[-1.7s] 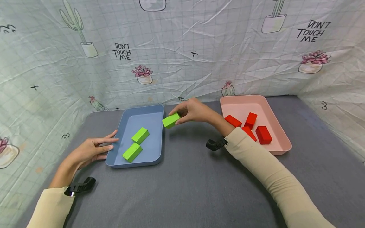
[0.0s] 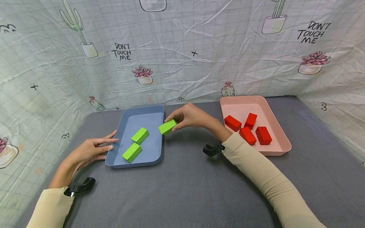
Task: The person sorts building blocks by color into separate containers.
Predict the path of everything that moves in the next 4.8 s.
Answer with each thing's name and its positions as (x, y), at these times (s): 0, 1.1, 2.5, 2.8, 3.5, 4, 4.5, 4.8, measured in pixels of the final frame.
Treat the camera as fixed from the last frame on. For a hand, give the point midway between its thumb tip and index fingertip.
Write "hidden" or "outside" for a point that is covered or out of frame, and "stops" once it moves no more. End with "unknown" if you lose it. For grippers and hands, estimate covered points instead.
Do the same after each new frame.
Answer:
green rectangular block: (168, 127) (159, 131) (147, 133) (146, 134) (146, 135) (146, 136) (152, 130) (154, 127)
right hand: (168, 127) (159, 131) (147, 134) (145, 134) (146, 135) (146, 134) (150, 128) (153, 125)

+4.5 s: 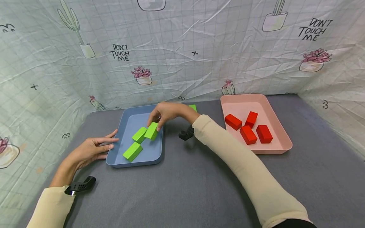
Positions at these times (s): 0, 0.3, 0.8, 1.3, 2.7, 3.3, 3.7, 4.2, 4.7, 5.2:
green rectangular block: (193, 109) (193, 109) (193, 109) (193, 109) (193, 109) (194, 112) (190, 115) (189, 113) (187, 114) (184, 114)
right hand: (151, 129) (153, 126) (152, 125) (149, 124) (167, 112) (190, 109) (190, 113) (189, 113) (186, 113) (184, 115)

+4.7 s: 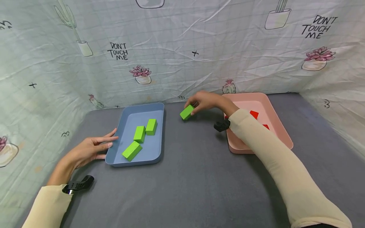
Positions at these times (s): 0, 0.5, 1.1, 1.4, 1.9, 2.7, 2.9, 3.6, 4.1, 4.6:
green rectangular block: (187, 113) (183, 113) (182, 116) (181, 118) (181, 120) (178, 121) (178, 121) (176, 124) (174, 125) (171, 127)
right hand: (186, 112) (184, 113) (183, 117) (182, 119) (181, 119) (179, 122) (179, 122) (178, 124) (176, 124) (174, 127)

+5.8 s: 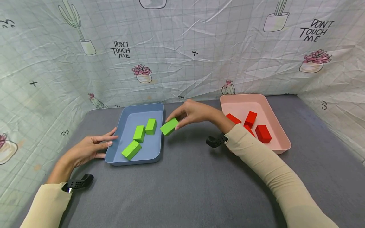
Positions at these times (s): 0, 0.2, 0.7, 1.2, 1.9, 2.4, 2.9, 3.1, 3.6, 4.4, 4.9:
green rectangular block: (169, 127) (168, 127) (166, 128) (166, 129) (163, 130) (156, 132) (152, 133) (149, 134) (146, 134) (144, 135) (143, 133)
right hand: (169, 126) (168, 127) (167, 128) (166, 129) (163, 130) (156, 132) (151, 133) (149, 133) (146, 134) (143, 133) (141, 132)

